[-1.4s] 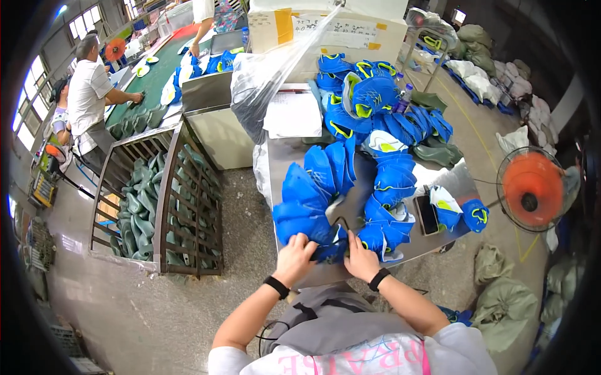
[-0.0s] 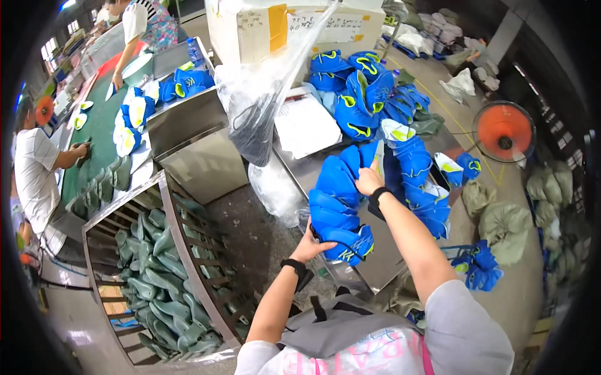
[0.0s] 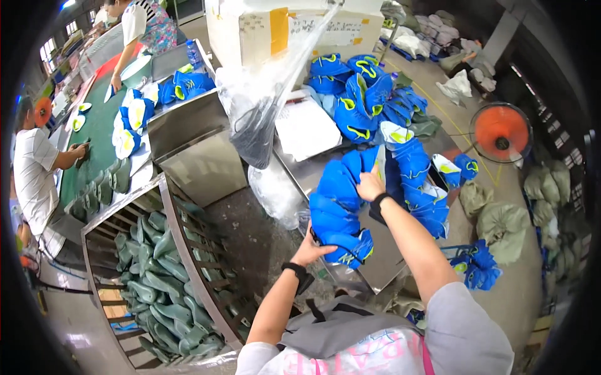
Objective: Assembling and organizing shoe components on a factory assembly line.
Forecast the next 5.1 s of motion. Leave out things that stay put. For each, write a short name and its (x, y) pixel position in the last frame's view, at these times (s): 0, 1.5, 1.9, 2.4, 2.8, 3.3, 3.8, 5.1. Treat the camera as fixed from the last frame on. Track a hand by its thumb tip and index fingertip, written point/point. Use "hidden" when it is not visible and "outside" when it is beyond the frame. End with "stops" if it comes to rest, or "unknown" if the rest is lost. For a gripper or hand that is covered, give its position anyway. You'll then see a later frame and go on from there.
stack of blue shoe uppers: (338, 204) (167, 98) (172, 90) stops
black cord: hidden (157, 107) (151, 109) (212, 180) (256, 218) (290, 244) hidden (319, 78)
single blue shoe upper: hidden hidden hidden hidden (275, 229) (299, 242) (281, 246) (331, 67)
left hand: (335, 250)/(317, 219) (160, 113)/(161, 110) (150, 108)/(155, 104) (212, 179)/(214, 178) (266, 258)/(263, 258) (306, 251)/(305, 252) (286, 251)/(286, 254) (320, 75)/(325, 77)
right hand: (358, 186)/(361, 184) (159, 83)/(160, 81) (184, 154)/(180, 130) (264, 230)/(260, 210) (342, 252)/(345, 229) (392, 280)/(403, 260) (373, 260)/(377, 240) (354, 295)/(359, 286)

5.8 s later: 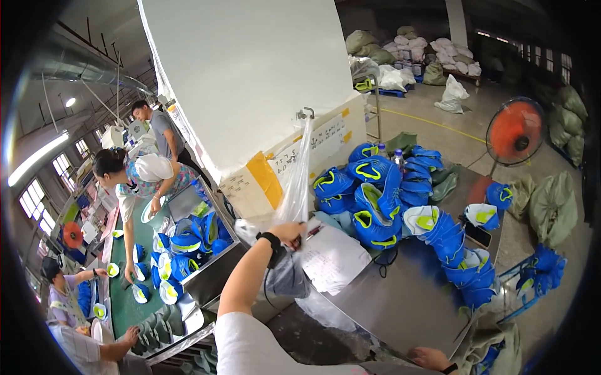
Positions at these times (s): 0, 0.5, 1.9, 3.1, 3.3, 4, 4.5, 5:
stack of blue shoe uppers: (454, 251) (454, 251) (454, 251) (454, 251) (454, 251) (449, 261) (426, 264) (454, 341)
black cord: (297, 240) (301, 249) hidden (288, 244) (263, 246) hidden hidden hidden
clear plastic bag of black cords: (286, 258) (273, 248) (289, 255) (300, 253) (279, 253) (298, 365) stops
left hand: (302, 224)/(298, 228) (294, 255)/(296, 252) (263, 246)/(263, 246) (276, 240)/(276, 237) (258, 252)/(254, 251) (424, 219)/(420, 219) (415, 241)/(413, 241) outside/(392, 368)
right hand: (413, 360)/(414, 350) (318, 253)/(303, 235) (399, 344)/(396, 337) (467, 327)/(465, 325) (461, 330)/(458, 327) (462, 315)/(463, 311) (461, 290)/(460, 289) unknown

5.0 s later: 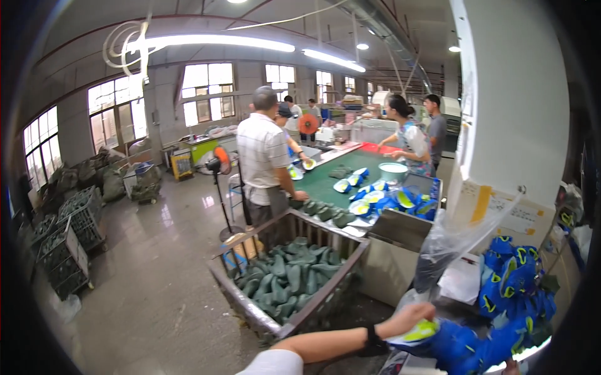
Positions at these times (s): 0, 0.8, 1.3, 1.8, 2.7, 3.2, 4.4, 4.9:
stack of blue shoe uppers: (462, 347) (100, 290) (113, 217) (141, 210) (174, 168) (203, 171) (274, 136) (274, 148)
black cord: hidden (108, 270) (126, 200) (162, 193) (184, 169) (213, 172) (261, 146) (259, 158)
left hand: (430, 312)/(430, 321) (61, 256)/(68, 266) (85, 188)/(88, 193) unknown

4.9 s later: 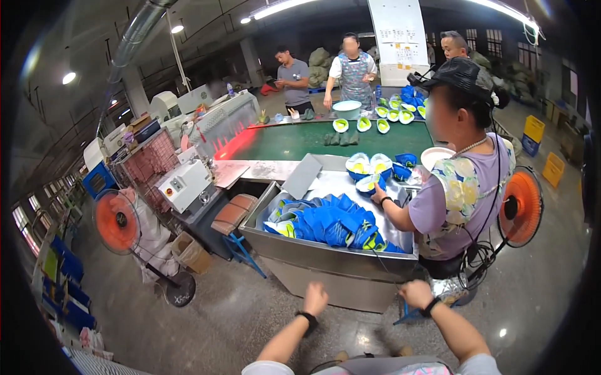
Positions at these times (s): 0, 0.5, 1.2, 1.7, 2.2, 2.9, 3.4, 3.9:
black cord: (383, 264) hidden hidden hidden (561, 198) (545, 152) (529, 138) (511, 121)
left hand: (324, 293)/(324, 286) (446, 352)/(448, 351) (534, 315)/(529, 318) (565, 254)/(561, 258) (562, 191)/(563, 192) (541, 142)/(539, 142) (528, 136)/(523, 136) (510, 122)/(510, 125)
right hand: (400, 295)/(405, 296) outside (551, 301)/(548, 299) (568, 282)/(567, 284) (560, 199)/(555, 205) (549, 161)/(548, 163) (529, 135)/(527, 136) (512, 119)/(513, 122)

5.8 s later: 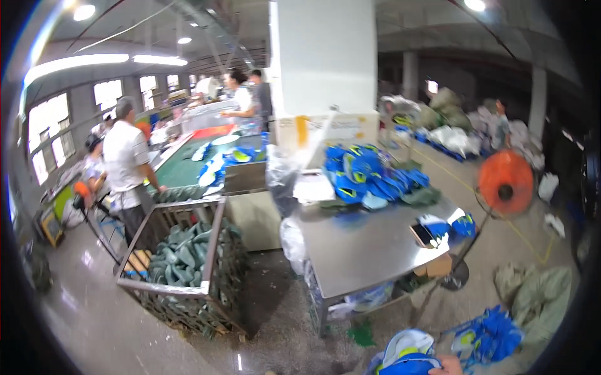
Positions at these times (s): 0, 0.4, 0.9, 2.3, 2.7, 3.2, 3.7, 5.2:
ring-shaped bundle of blue shoe uppers: (408, 358) (386, 249) (345, 242) (344, 240) (351, 244) (348, 263) (347, 261) (348, 250)
black cord: hidden (306, 287) (278, 281) hidden hidden hidden hidden hidden
blue shoe upper with white lining: hidden hidden hidden hidden hidden (372, 184) (372, 184) (387, 166)
left hand: outside (308, 290)/(314, 285) (279, 265)/(290, 274) (324, 250)/(333, 241) (327, 243)/(335, 240) (359, 225)/(360, 223) (344, 223)/(345, 222) (334, 223)/(338, 221)
right hand: outside/(433, 368) (391, 196)/(395, 203) (354, 157)/(351, 155) (367, 272)/(352, 261) (385, 261)/(364, 251) (363, 217)/(360, 211) (364, 226)/(367, 219) (385, 179)/(383, 172)

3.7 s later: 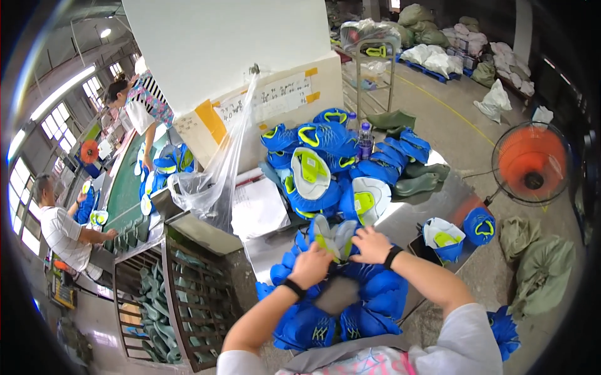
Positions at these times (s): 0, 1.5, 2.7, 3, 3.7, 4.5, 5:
black cord: hidden hidden (340, 264) (340, 259) (314, 240) (321, 232) (368, 203)
blue shoe upper with white lining: (366, 201) (385, 145) (367, 160) stops
left hand: (323, 264)/(325, 259) (307, 269)/(313, 262) (328, 263)/(329, 265) (330, 262)/(329, 265) (307, 237)/(304, 240) (307, 229)/(306, 223) (348, 219)/(349, 213)
right hand: (355, 257)/(358, 241) (382, 157)/(378, 146) (344, 261)/(349, 256) (351, 256)/(353, 254) (381, 202)/(381, 201) (346, 215)/(354, 210) (385, 173)/(389, 177)

